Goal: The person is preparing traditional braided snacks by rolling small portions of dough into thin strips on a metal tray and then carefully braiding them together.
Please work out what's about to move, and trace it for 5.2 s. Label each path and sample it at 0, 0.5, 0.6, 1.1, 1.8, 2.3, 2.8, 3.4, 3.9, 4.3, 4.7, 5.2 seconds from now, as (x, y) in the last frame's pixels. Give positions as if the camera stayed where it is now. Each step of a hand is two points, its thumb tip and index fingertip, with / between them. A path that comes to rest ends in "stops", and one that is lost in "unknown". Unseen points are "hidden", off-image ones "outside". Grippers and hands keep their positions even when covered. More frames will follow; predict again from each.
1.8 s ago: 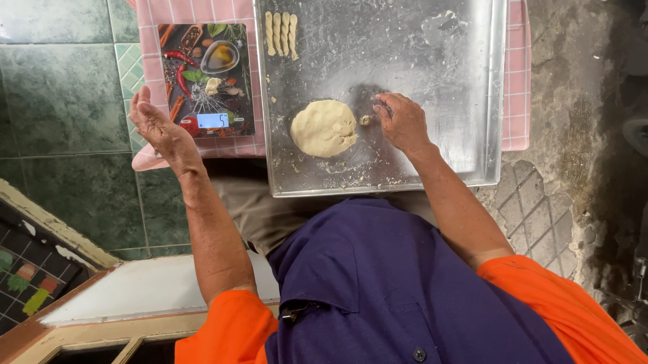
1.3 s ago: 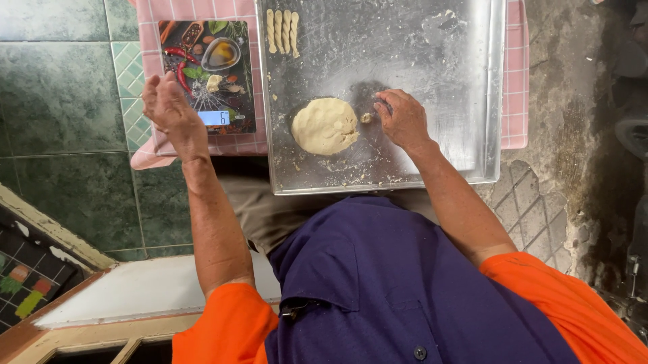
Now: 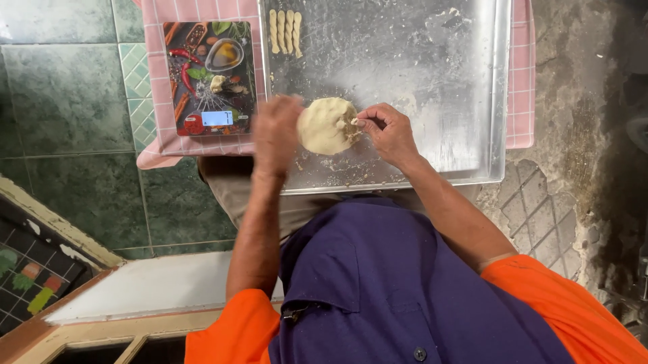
small portion of pale dough: (218, 84) (250, 92) (302, 107) (356, 135) (369, 131) (376, 134) (376, 136) (367, 133) (379, 140) (366, 133) (370, 121) (373, 119)
left hand: (303, 108)/(300, 101) (254, 95)/(252, 100) (307, 112)/(305, 114) (355, 139)/(345, 128) (363, 126)/(367, 129) (366, 129)/(373, 141) (367, 136)/(372, 133) (364, 132)/(365, 131) (375, 144)/(379, 149) (360, 132)/(357, 127) (369, 126)/(372, 128) (368, 120)/(370, 117)
right hand: (356, 120)/(358, 119) (361, 124)/(358, 119) (354, 130)/(351, 119) (360, 138)/(359, 128) (367, 135)/(370, 124) (374, 129)/(373, 125) (370, 142)/(375, 127) (363, 140)/(364, 135) (378, 137)/(382, 132) (363, 136)/(362, 133) (371, 118)/(374, 113) (373, 120)/(372, 109)

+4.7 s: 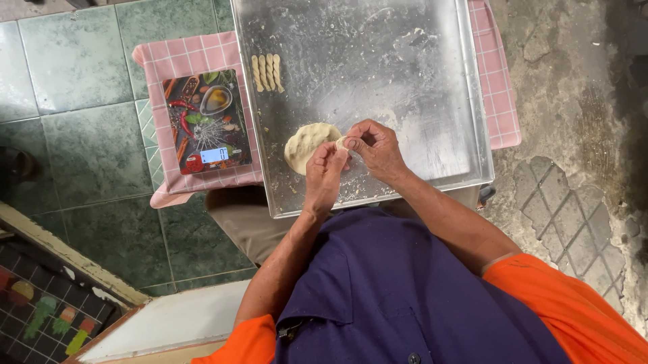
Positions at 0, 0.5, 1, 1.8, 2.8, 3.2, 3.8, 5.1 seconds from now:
left hand: (344, 148)/(348, 149) (342, 143)/(345, 140) (334, 141)/(345, 151) (339, 140)/(350, 149) (339, 136)/(337, 128) (336, 134)/(341, 134) (348, 144)/(348, 139) (343, 137)/(338, 130)

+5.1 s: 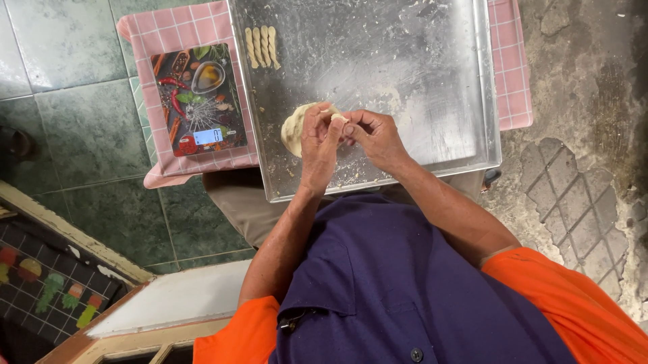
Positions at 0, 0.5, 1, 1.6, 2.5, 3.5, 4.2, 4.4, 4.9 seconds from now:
small portion of pale dough: (338, 118) (344, 115) (348, 121) (346, 110) (347, 122) (347, 111) (357, 112) (355, 112) (352, 117)
left hand: (341, 119)/(335, 110) (336, 117)/(348, 115) (343, 113)/(351, 125) (341, 117)/(341, 106) (340, 119)/(348, 127) (343, 112)/(344, 109) (356, 114)/(362, 116) (356, 114)/(352, 115) (344, 110)/(355, 121)
right hand: (345, 125)/(341, 123) (351, 114)/(348, 113) (351, 119)/(348, 112) (349, 113)/(347, 118) (347, 121)/(353, 103) (351, 111)/(346, 110) (361, 107)/(352, 111) (362, 110)/(347, 123) (353, 121)/(359, 108)

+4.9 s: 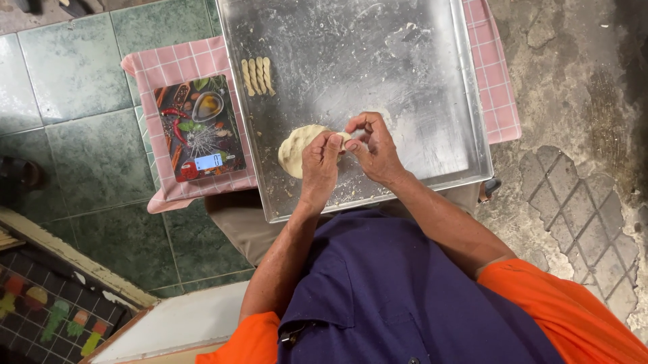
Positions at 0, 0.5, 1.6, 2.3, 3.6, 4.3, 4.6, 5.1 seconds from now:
left hand: (336, 133)/(347, 143) (340, 133)/(345, 136) (338, 135)/(344, 136) (340, 137)/(340, 131) (338, 137)/(343, 136) (341, 140)/(347, 133) (339, 137)/(346, 139) (346, 149)/(347, 128)
right hand: (345, 143)/(351, 130) (354, 129)/(349, 138) (345, 137)/(345, 139) (343, 141)/(346, 146) (344, 142)/(346, 146) (349, 137)/(350, 135) (348, 141)/(347, 141) (365, 132)/(357, 104)

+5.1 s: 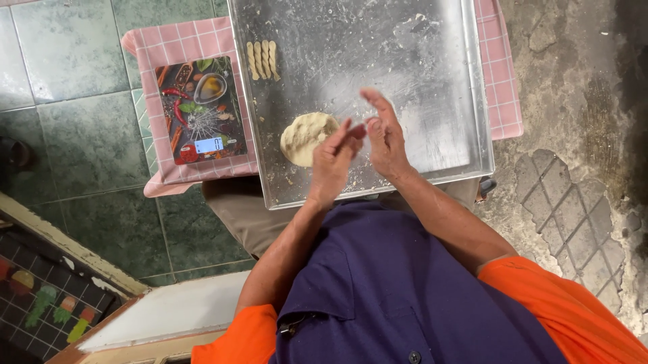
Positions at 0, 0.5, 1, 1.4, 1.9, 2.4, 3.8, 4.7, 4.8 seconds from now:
small portion of pale dough: (347, 130) (344, 128) (341, 127) (380, 114) hidden hidden (375, 97) (372, 81) hidden
left hand: (352, 137)/(353, 117) (337, 128)/(362, 105) (335, 117)/(318, 95) (346, 135)/(338, 115) (344, 155)/(337, 128) (344, 151)/(337, 124) (344, 156)/(337, 127) stops
right hand: (373, 120)/(365, 93) (346, 127)/(366, 70) (340, 140)/(343, 116) (376, 114)/(375, 110) (355, 62)/(366, 29) (354, 143)/(364, 107) (348, 53)/(356, 19) (341, 40)/(349, 3) (335, 55)/(341, 16)

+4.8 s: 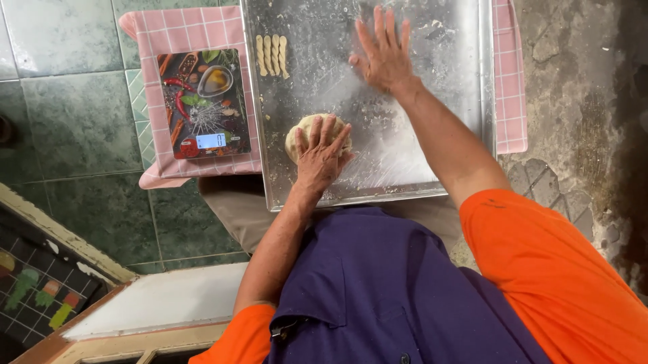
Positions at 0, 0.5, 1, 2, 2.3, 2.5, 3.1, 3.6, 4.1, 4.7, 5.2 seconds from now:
right hand: (352, 53)/(361, 13) (350, 100)/(358, 62) (351, 78)/(360, 36) (353, 98)/(360, 57) (352, 128)/(363, 90) (354, 88)/(365, 45) (354, 123)/(357, 84) (361, 68)/(371, 26) (352, 135)/(359, 95) (349, 106)/(352, 66) (360, 82)/(364, 41)

